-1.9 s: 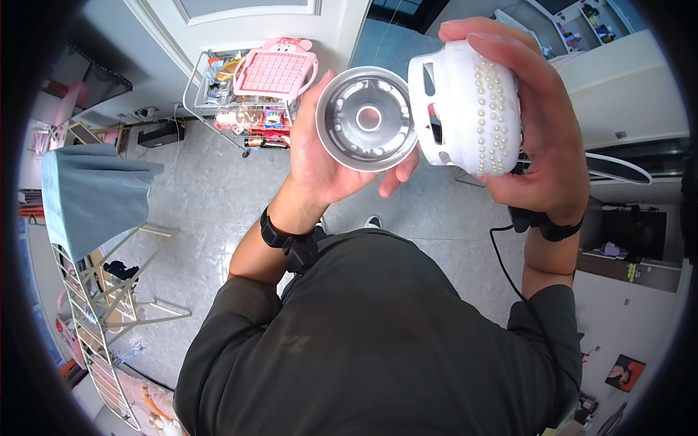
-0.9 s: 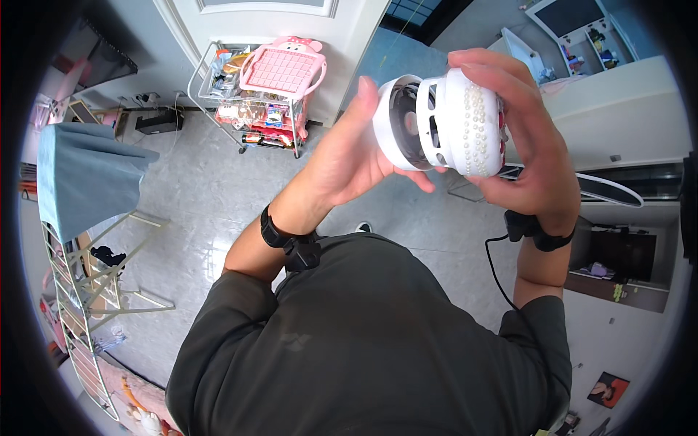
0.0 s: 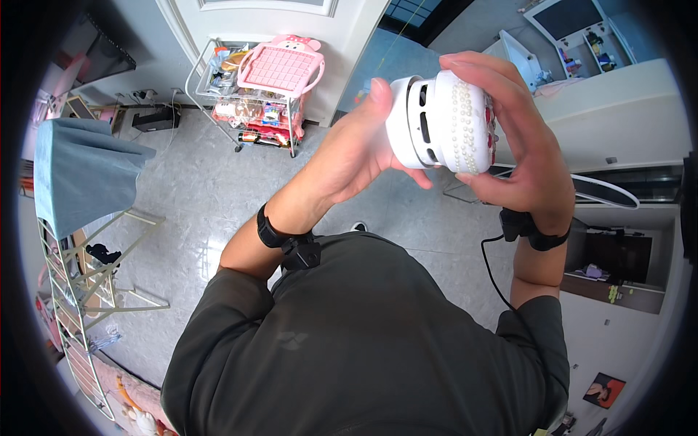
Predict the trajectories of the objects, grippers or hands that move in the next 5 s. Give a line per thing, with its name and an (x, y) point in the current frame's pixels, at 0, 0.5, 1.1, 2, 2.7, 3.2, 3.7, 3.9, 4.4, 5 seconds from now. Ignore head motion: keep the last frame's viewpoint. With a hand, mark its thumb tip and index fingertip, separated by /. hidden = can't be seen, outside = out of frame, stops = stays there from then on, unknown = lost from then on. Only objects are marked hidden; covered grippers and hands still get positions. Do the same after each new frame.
white pearl-decorated mini vacuum body: (452, 123) (454, 124) (450, 130) (447, 134) (439, 137) (439, 142) (445, 127) (448, 127) (454, 110) (475, 95)
round white vacuum bottom cover: (401, 123) (406, 124) (402, 126) (405, 129) (399, 127) (393, 131) (399, 118) (401, 117) (388, 107) (388, 127)
dark translucent round vacuum insert: hidden hidden hidden hidden hidden hidden hidden hidden (399, 106) (447, 88)
left hand: (368, 65)/(440, 90) (371, 72)/(436, 88) (376, 84)/(427, 88) (380, 86)/(427, 94) (378, 80)/(434, 105) (372, 80)/(423, 102) (400, 107)/(414, 70) (404, 125)/(410, 64) (359, 67)/(416, 65) (406, 136)/(401, 52)
right hand: (478, 164)/(456, 68) (477, 168)/(458, 69) (468, 170)/(457, 79) (451, 167)/(438, 90) (455, 164)/(434, 98) (456, 170)/(429, 118) (450, 163)/(447, 80) (447, 166)/(452, 71) (453, 160)/(473, 51) (498, 115)/(464, 54)

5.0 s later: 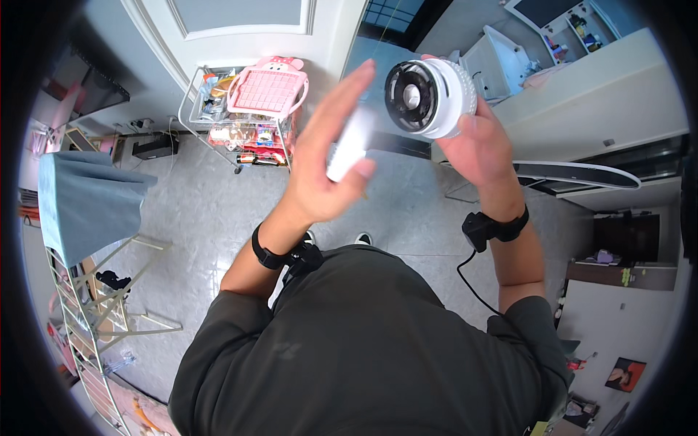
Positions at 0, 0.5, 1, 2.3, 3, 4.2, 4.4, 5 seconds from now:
white pearl-decorated mini vacuum body: (441, 98) (428, 119) (439, 128) (462, 99) (455, 109) (475, 112) (486, 113) (482, 110)
round white vacuum bottom cover: (350, 145) (370, 143) (367, 147) (343, 133) (335, 138) (340, 164) (346, 162) (336, 156)
dark translucent round vacuum insert: (411, 96) (392, 125) (399, 133) (391, 113) (377, 109) (359, 121) (363, 125) (369, 119)
left hand: (365, 152)/(358, 69) (391, 160)/(388, 85) (394, 170)/(386, 90) (388, 159)/(356, 50) (370, 150)/(343, 53) (352, 174)/(325, 57) (353, 179)/(329, 53) (359, 167)/(337, 54)
right hand: (464, 115)/(427, 58) (435, 161)/(423, 63) (449, 174)/(435, 65) (519, 101)/(429, 53) (517, 128)/(431, 60) (543, 135)/(438, 62) (550, 101)/(426, 69) (537, 92)/(446, 76)

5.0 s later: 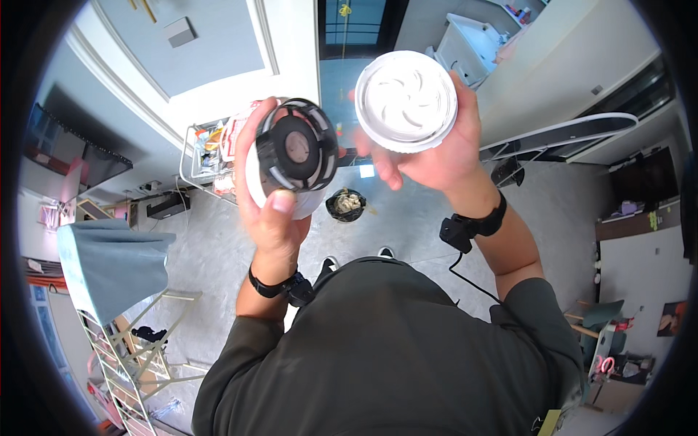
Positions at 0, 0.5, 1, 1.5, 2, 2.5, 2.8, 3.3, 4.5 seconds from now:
white pearl-decorated mini vacuum body: (406, 101) (386, 117) (393, 114) (384, 119) (404, 112) (401, 113) (395, 109) (400, 108) (389, 105)
round white vacuum bottom cover: (278, 183) (295, 167) (322, 170) (324, 165) (341, 167) (340, 167) (350, 163) (359, 159) (314, 140)
dark translucent round vacuum insert: (297, 146) (320, 136) (353, 135) (350, 136) (381, 126) (379, 125) (379, 120) (385, 117) (388, 104)
left hand: (283, 188)/(268, 99) (333, 170)/(274, 101) (354, 172)/(316, 102) (359, 173)/(322, 102) (379, 173)/(334, 95) (376, 172)/(325, 98) (382, 164)/(322, 93) (385, 162)/(336, 88) (363, 152)/(315, 70)
right hand: (458, 61)/(360, 84) (440, 98)/(363, 79) (428, 106)/(365, 79) (412, 121)/(366, 83) (444, 89)/(364, 80) (441, 87)/(362, 81) (441, 82)/(362, 79) (450, 82)/(368, 76) (447, 74)/(369, 66)

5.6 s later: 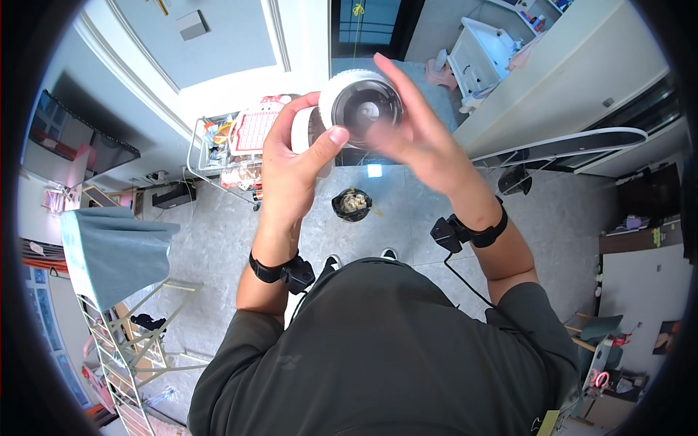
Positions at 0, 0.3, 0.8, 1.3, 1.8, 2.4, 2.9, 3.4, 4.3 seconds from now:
white pearl-decorated mini vacuum body: (358, 106) (344, 113) (327, 126) (317, 137) (300, 136) (295, 142) (330, 114) (346, 92) (337, 127)
round white vacuum bottom cover: (308, 133) (308, 142) (294, 150) (287, 156) hidden hidden (315, 160) (343, 146) (319, 187)
dark translucent round vacuum insert: (369, 111) (375, 103) (365, 115) (356, 133) (332, 139) (320, 149) (349, 128) (393, 79) (407, 144)
left hand: (342, 126)/(323, 95) (362, 158)/(316, 72) (350, 167)/(307, 77) (334, 181)/(308, 81) (283, 172)/(317, 81) (259, 164)/(330, 86) (253, 109)/(347, 62) (266, 69)/(357, 36) (250, 159)/(358, 41)
right hand: (368, 128)/(378, 59) (372, 129)/(354, 82) (365, 157)/(357, 61) (358, 175)/(347, 100) (331, 171)/(316, 96) (329, 195)/(328, 125) (326, 168)/(358, 68) (353, 119)/(419, 31) (386, 186)/(441, 79)

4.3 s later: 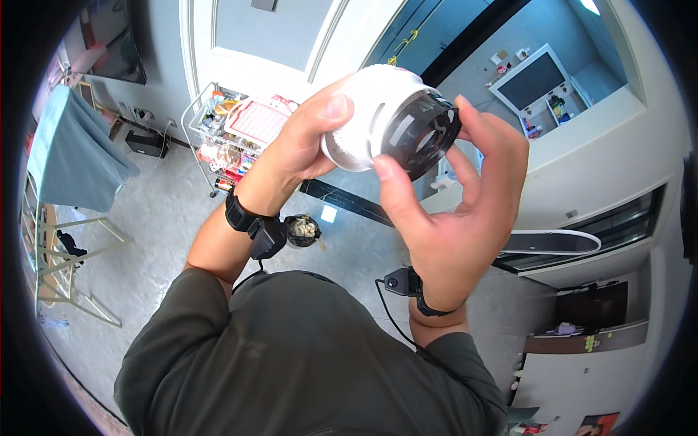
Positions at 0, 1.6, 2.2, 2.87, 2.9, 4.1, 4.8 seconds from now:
white pearl-decorated mini vacuum body: (376, 112) (362, 103) (377, 112) (384, 116) (385, 115) (365, 109) (413, 128)
round white vacuum bottom cover: (341, 147) (339, 133) (347, 137) (365, 144) (365, 144) (347, 139) (320, 129)
dark translucent round vacuum insert: (422, 133) (376, 80) (392, 88) (412, 99) (412, 100) (379, 89) (421, 109)
left hand: (342, 86)/(406, 74) (318, 58)/(381, 74) (340, 68)/(383, 83) (358, 71)/(396, 88) (362, 73)/(397, 89) (317, 67)/(377, 83) (292, 83)/(343, 107)
right hand: (392, 161)/(457, 102) (382, 112)/(435, 60) (368, 145)/(398, 62) (417, 112)/(413, 68) (416, 112)/(414, 68) (382, 148)/(443, 77) (408, 151)/(422, 109)

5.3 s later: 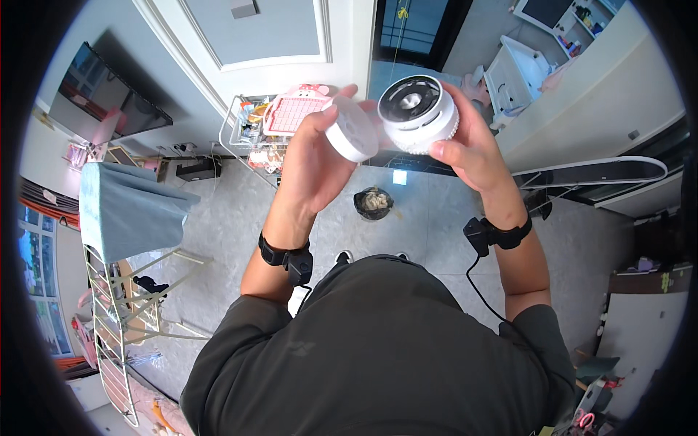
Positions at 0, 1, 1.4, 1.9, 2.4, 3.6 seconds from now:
white pearl-decorated mini vacuum body: (419, 118) (399, 131) (404, 128) (404, 124) (395, 122) (394, 127)
round white vacuum bottom cover: (351, 129) (364, 121) (371, 118) (380, 115) (369, 114) (371, 117)
left hand: (324, 95)/(358, 86) (373, 80)/(390, 90) (380, 78)/(395, 85) (381, 72)/(398, 81) (355, 77)/(383, 84) (380, 119)/(376, 85)
right hand: (434, 139)/(423, 81) (416, 123)/(394, 112) (425, 115)/(396, 113) (424, 106)/(391, 113) (413, 99)/(384, 114) (398, 100)/(373, 116)

